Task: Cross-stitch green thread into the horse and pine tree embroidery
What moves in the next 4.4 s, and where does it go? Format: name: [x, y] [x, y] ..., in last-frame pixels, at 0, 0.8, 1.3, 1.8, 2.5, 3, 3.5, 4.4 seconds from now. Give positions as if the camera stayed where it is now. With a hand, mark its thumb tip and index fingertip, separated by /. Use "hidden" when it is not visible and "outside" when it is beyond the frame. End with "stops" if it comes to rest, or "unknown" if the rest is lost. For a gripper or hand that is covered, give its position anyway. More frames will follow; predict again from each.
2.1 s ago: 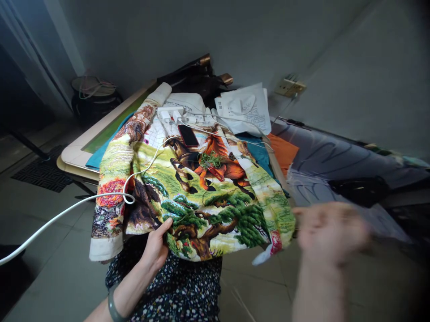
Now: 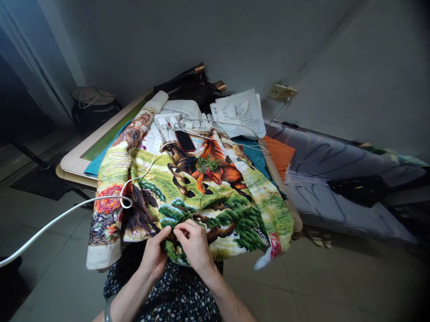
horse and pine tree embroidery canvas: [193, 193] [194, 193] [197, 195] [199, 186] [195, 179] stops
needle with green thread: [174, 229] hidden hidden hidden [168, 205] [171, 201] stops
left hand: [172, 227]/[170, 226] [171, 225]/[169, 228] [169, 252]/[168, 249] [174, 218]/[173, 215] [174, 200]/[169, 200] [176, 200]/[172, 200] unknown
right hand: [177, 228]/[173, 233] [169, 261]/[176, 238] [207, 251]/[194, 249] [234, 185]/[223, 179] [171, 206]/[169, 212] unknown

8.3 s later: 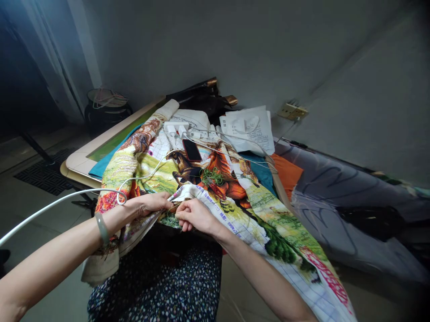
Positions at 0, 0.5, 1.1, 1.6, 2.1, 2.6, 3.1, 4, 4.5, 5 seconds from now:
left hand: [176, 211]/[174, 211] [176, 212]/[174, 211] [175, 211]/[173, 211] [175, 211]/[173, 209] [175, 211]/[173, 210] [176, 212]/[175, 210] [175, 211]/[172, 207] [170, 223]/[179, 210] [171, 220]/[177, 210] [172, 215]/[176, 208]
right hand: [175, 215]/[176, 219] [177, 218]/[178, 221] [174, 216]/[178, 219] [176, 216]/[177, 219] [175, 217]/[179, 220] [176, 219]/[178, 222] [177, 217]/[178, 220] [175, 220]/[176, 223] [175, 219]/[176, 224] [176, 227]/[173, 221]

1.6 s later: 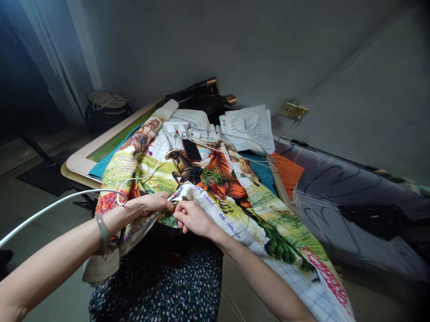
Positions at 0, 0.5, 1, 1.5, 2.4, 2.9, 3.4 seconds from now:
left hand: [174, 211]/[173, 209] [175, 211]/[172, 210] [176, 212]/[175, 209] [174, 211]/[172, 207] [170, 223]/[179, 210] [171, 220]/[177, 210] [172, 215]/[175, 208]
right hand: [175, 215]/[177, 219] [175, 217]/[178, 220] [176, 218]/[178, 222] [177, 217]/[178, 220] [174, 220]/[176, 223] [174, 219]/[176, 223] [176, 227]/[173, 220]

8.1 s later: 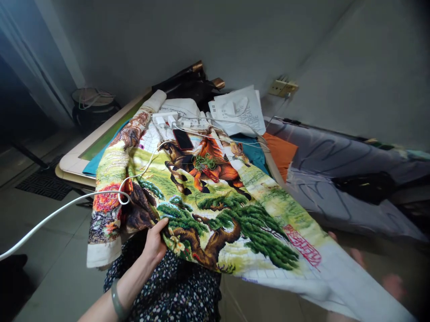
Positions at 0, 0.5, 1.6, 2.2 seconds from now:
needle with green thread: hidden hidden [230, 232] [174, 222]

